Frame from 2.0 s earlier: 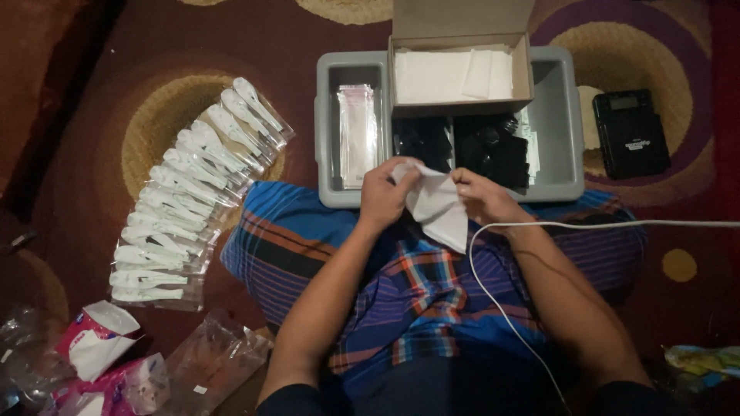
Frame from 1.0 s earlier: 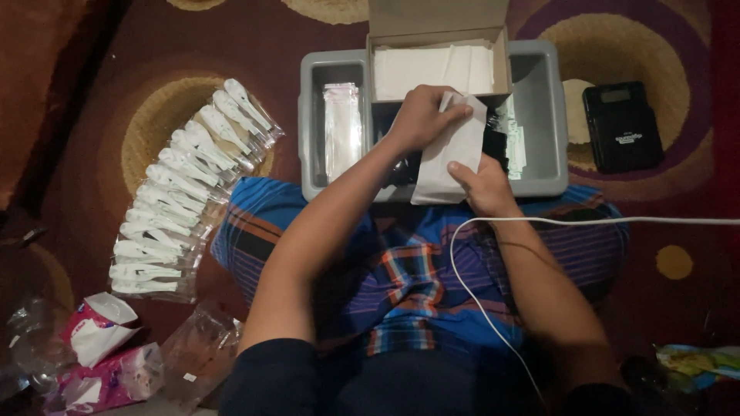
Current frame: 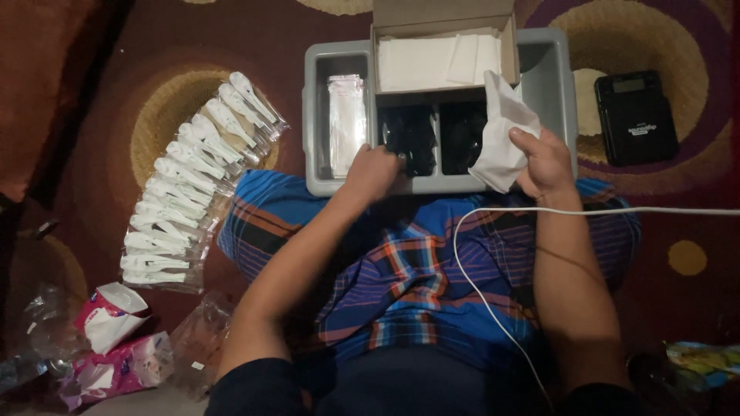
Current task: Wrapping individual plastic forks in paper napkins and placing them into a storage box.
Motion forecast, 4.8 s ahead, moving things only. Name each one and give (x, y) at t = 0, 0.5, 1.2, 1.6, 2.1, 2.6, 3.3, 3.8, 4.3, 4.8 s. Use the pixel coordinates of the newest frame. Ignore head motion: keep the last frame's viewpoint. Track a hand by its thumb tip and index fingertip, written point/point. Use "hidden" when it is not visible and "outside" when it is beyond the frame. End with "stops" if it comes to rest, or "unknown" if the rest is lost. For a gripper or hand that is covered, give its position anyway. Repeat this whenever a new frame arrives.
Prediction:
white paper napkin: (503, 134) (493, 137) (495, 123) (485, 140) (475, 142) (480, 137) (463, 141) (458, 152) stops
left hand: (392, 175)/(394, 176) (393, 173)/(398, 165) (390, 175)/(395, 163) (401, 148)/(403, 137) (463, 130)/(464, 113) (465, 131)/(466, 119) (435, 160)/(424, 141) (433, 181)/(432, 167) (426, 187)/(427, 169) (426, 195)/(427, 172)
right hand: (516, 131)/(511, 120) (508, 134)/(506, 117) (501, 133)/(498, 124) (499, 133)/(499, 126) (474, 139)/(473, 134) (462, 168)/(461, 137) (456, 162)/(469, 128) (457, 156)/(468, 123) (462, 154)/(473, 128) (462, 151)/(473, 130)

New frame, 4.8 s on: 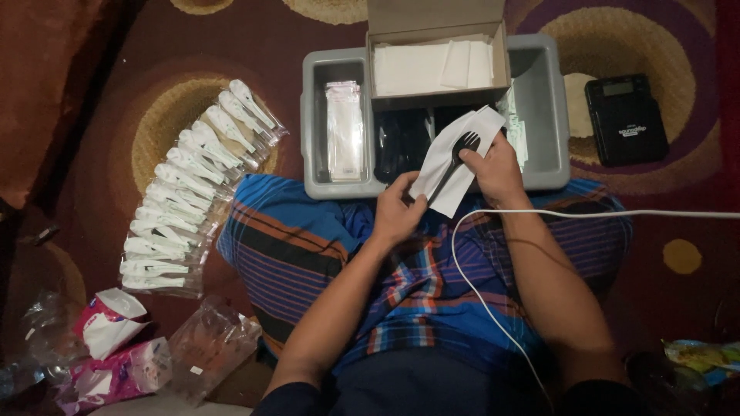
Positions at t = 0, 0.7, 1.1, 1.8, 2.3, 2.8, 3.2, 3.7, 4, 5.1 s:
left hand: (423, 198)/(423, 175) (440, 203)/(433, 183) (441, 206)/(433, 195) (437, 198)/(424, 218) (441, 202)/(427, 223) (437, 200)/(434, 210) (432, 202)/(432, 194) (435, 204)/(434, 196) stops
right hand: (457, 154)/(468, 133) (451, 172)/(459, 144) (453, 165)/(462, 140) (456, 161)/(465, 138) (456, 162)/(464, 138) (462, 160)/(469, 138) (466, 159)/(472, 135) (479, 135)/(477, 137) (495, 126)/(485, 125) (501, 125)/(489, 125)

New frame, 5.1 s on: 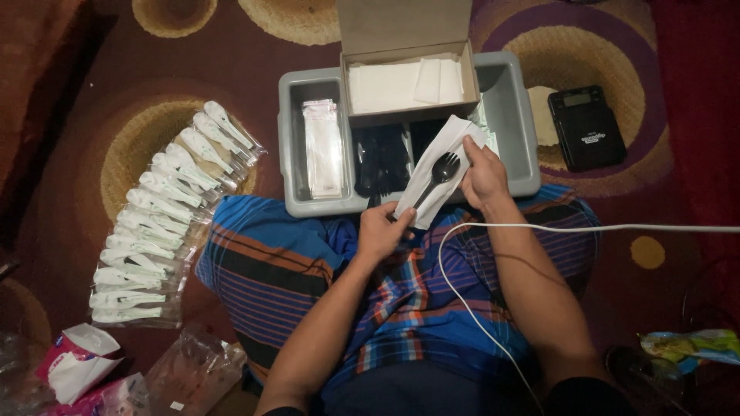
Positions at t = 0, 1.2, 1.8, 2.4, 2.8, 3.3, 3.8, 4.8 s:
white paper napkin: (438, 172) (416, 174) (413, 172) (413, 171) (409, 173) (402, 193) (394, 190) (393, 203)
black plastic fork: (431, 187) (415, 182) (411, 179) (411, 182) (415, 190) (412, 215) (414, 204) (410, 207)
left hand: (415, 213)/(414, 210) (408, 202)/(408, 204) (407, 199)/(407, 201) (409, 202)/(408, 206) (390, 186)/(375, 174) (382, 191)/(386, 183) (361, 177)/(361, 174) (371, 184)/(372, 177)
right hand: (471, 137)/(460, 137) (431, 165)/(427, 152) (426, 170)/(417, 156) (425, 177)/(413, 163) (418, 192)/(415, 174) (409, 213)/(402, 200) (411, 206)/(404, 192) (409, 214)/(402, 202)

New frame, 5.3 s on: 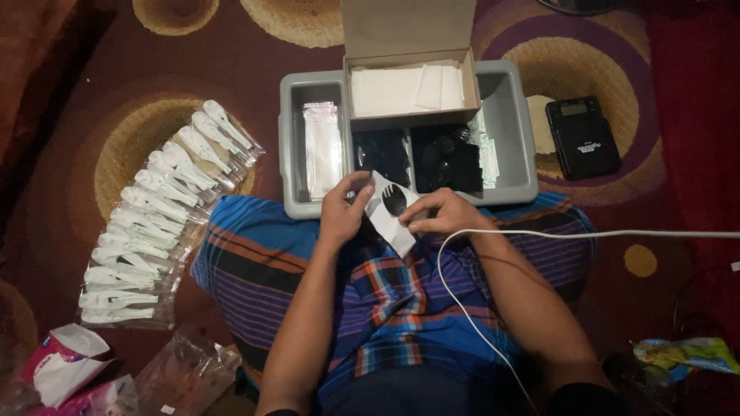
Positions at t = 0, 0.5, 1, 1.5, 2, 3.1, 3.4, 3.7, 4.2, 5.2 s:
white paper napkin: (387, 213) (399, 207) (380, 203) (389, 202) (401, 204) (390, 205) (393, 201) (397, 217) (404, 209) (387, 201)
left hand: (371, 189)/(369, 174) (377, 183)/(398, 195) (345, 174)/(340, 169) (367, 170)/(365, 163) (398, 188)/(399, 182) (366, 164)/(364, 142) (364, 153)/(364, 153) (376, 181)/(371, 186) (376, 193)/(384, 193) (380, 179)/(373, 149)
right hand: (411, 230)/(402, 218) (422, 221)/(415, 208) (409, 229)/(401, 217) (408, 224)/(401, 213) (409, 220)/(407, 210) (405, 228)/(397, 216) (408, 220)/(402, 208) (416, 225)/(410, 211) (422, 227)/(416, 214) (411, 233)/(402, 222)

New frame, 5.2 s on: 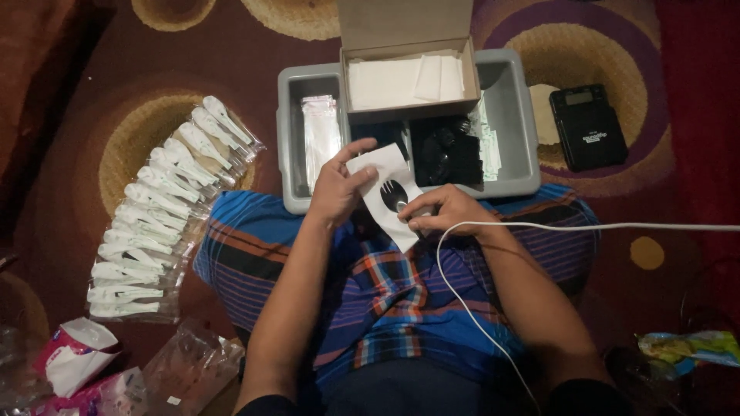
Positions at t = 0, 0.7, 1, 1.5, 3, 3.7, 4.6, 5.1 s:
white paper napkin: (387, 194) (402, 211) (405, 196) (404, 190) (397, 191) (394, 197) (386, 176) (392, 189)
black plastic fork: (407, 217) (410, 216) (414, 223) (413, 219) (406, 205) (403, 209) (388, 182) (397, 202)
left hand: (379, 172)/(372, 142) (394, 193)/(404, 154) (405, 206)/(420, 185) (406, 203)/(417, 183) (387, 170)/(387, 161) (393, 184)/(387, 177) (366, 155)/(364, 155) (389, 178)/(389, 173)
right hand: (412, 226)/(403, 215) (411, 224)/(405, 213) (413, 219)/(409, 208) (410, 211)/(417, 183) (408, 215)/(404, 194) (406, 218)/(399, 201) (419, 185)/(411, 158) (431, 183)/(414, 161)

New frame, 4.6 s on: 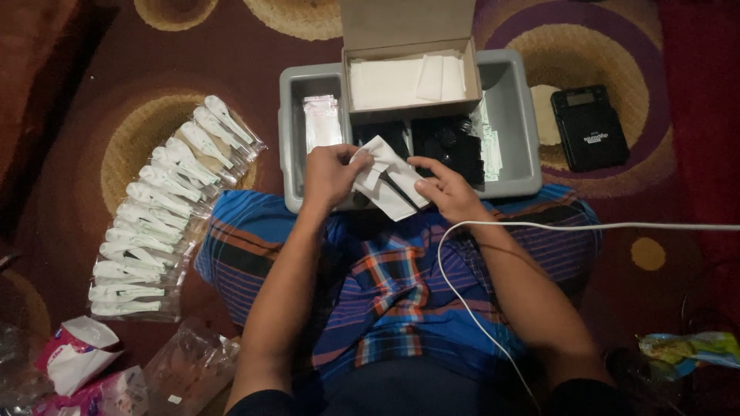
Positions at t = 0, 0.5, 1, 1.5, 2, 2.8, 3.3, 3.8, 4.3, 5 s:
white paper napkin: (387, 177) (393, 189) (423, 182) (418, 177) (411, 178) (407, 167) (410, 167) (417, 163) (416, 165) (411, 178)
black plastic fork: (390, 183) (398, 202) (399, 198) (401, 194) (402, 193) (407, 187) (409, 188) (408, 189) stops
left hand: (367, 156)/(365, 155) (390, 178)/(390, 173) (404, 185)/(403, 183) (400, 169)/(400, 169) (398, 169)/(401, 161) (400, 163)/(394, 145) (388, 166)/(388, 157) (408, 174)/(409, 164) (401, 173)/(409, 161) (406, 176)/(403, 165)
right hand: (420, 186)/(413, 158) (432, 183)/(416, 162) (400, 199)/(403, 169) (404, 188)/(408, 180) (406, 187)/(409, 178) (407, 180)/(411, 175) (408, 175)/(415, 171) (405, 176)/(411, 171) (406, 180)/(411, 175) (447, 153)/(425, 168)

